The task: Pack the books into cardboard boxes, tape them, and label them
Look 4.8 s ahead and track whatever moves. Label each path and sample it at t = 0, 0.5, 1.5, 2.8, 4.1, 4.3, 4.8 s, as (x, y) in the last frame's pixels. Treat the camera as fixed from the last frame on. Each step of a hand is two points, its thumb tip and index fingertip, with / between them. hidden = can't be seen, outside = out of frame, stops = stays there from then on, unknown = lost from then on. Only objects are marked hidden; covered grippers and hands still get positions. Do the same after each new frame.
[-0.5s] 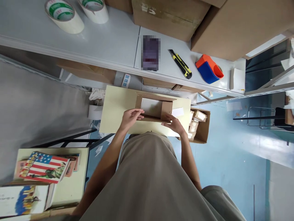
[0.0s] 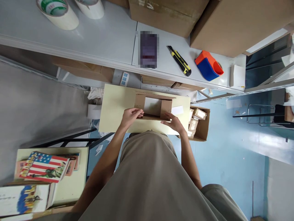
small brown cardboard box: (153, 107) (153, 107) (153, 105) (152, 105) (149, 111) stops
left hand: (144, 109)/(142, 112) (144, 108)/(143, 110) (138, 101)/(139, 103) (136, 104)/(135, 101) (137, 108)/(136, 106) (141, 106)/(140, 105) (190, 77)/(190, 79)
right hand: (160, 122)/(163, 113) (161, 120)/(163, 111) (165, 110)/(170, 107) (167, 108)/(167, 106) (168, 113)/(167, 112) (171, 112)/(169, 111) (201, 69)/(205, 66)

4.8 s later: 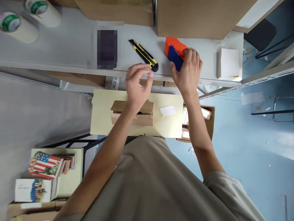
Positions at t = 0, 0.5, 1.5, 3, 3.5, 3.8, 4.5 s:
orange and blue tape dispenser: (176, 53) (163, 69) (99, 113) (103, 117) (104, 117) (104, 117) (138, 114)
left hand: (150, 74)/(152, 76) (135, 95)/(138, 95) (68, 112)/(82, 104) (114, 110)/(115, 112) (116, 115)/(116, 106) (121, 120)/(120, 107) (124, 120)/(122, 109)
right hand: (170, 61)/(177, 57) (159, 81)/(166, 77) (80, 124)/(105, 118) (86, 119)/(105, 116) (88, 117)/(106, 114) (88, 119)/(105, 115) (132, 116)/(141, 113)

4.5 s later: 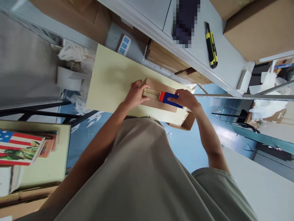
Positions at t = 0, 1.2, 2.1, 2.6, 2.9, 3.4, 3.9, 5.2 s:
small brown cardboard box: (158, 96) (159, 97) (153, 96) (153, 96) (172, 98) (168, 98) (168, 98) (163, 97)
orange and blue tape dispenser: (170, 99) (189, 106) (180, 105) (177, 107) (189, 103) (228, 63) (227, 59) (229, 62)
left hand: (150, 100)/(149, 88) (144, 86)/(140, 87) (142, 87)/(138, 86) (142, 87)/(138, 85) (182, 97)/(177, 87) (224, 81)/(225, 80) (199, 84)/(197, 85) (144, 91)/(143, 93)
right hand: (168, 99)/(174, 98) (192, 106)/(193, 107) (183, 106)/(185, 105) (179, 110)/(180, 108) (192, 105)/(193, 106) (230, 77)/(231, 69) (228, 73)/(231, 64) (180, 102)/(172, 105)

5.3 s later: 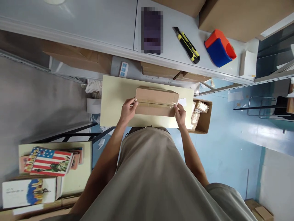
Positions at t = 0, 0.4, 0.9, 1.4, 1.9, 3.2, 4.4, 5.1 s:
white adhesive label: (182, 103) (182, 103) (182, 103) (182, 103) (182, 103) (177, 102) (189, 104) (187, 103)
left hand: (137, 102)/(138, 101) (134, 113)/(134, 109) (131, 113)/(133, 110) (161, 104)/(162, 105) (179, 106)/(181, 106) (172, 107)/(172, 104) (183, 106)/(185, 102) (182, 108)/(183, 101)

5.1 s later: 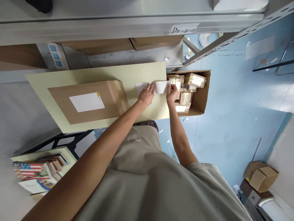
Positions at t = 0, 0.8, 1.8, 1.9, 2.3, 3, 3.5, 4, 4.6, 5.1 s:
white adhesive label: (161, 87) (165, 91) (51, 123) (33, 127) (8, 137) outside outside outside outside outside
white adhesive label: (143, 88) (152, 92) (147, 93) (146, 94) stops
left hand: (153, 96)/(156, 85) (149, 91)/(151, 89) (18, 143)/(48, 131) (4, 148)/(38, 134) outside/(24, 128) outside outside outside (5, 147)/(18, 140) (25, 112)/(23, 111)
right hand: (170, 83)/(169, 86) (173, 90)/(172, 94) (54, 131)/(70, 124) (36, 136)/(53, 128) (4, 144)/(16, 135) (34, 141)/(23, 138) (31, 142)/(18, 138) (28, 144)/(21, 139) outside/(9, 148) outside/(21, 148)

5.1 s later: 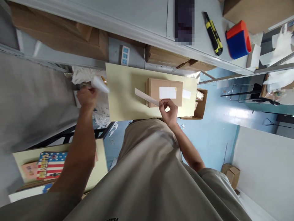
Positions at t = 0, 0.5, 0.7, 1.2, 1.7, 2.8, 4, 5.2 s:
white adhesive label: (147, 97) (162, 101) (167, 98) (178, 100) (178, 95) (168, 101) (165, 92) (164, 91)
right hand: (160, 101)/(160, 106) (169, 101)/(168, 105) (173, 100)/(171, 104) (184, 97)/(177, 101) (189, 96)/(181, 98) (181, 101)/(178, 105) (173, 93)/(172, 96) unknown

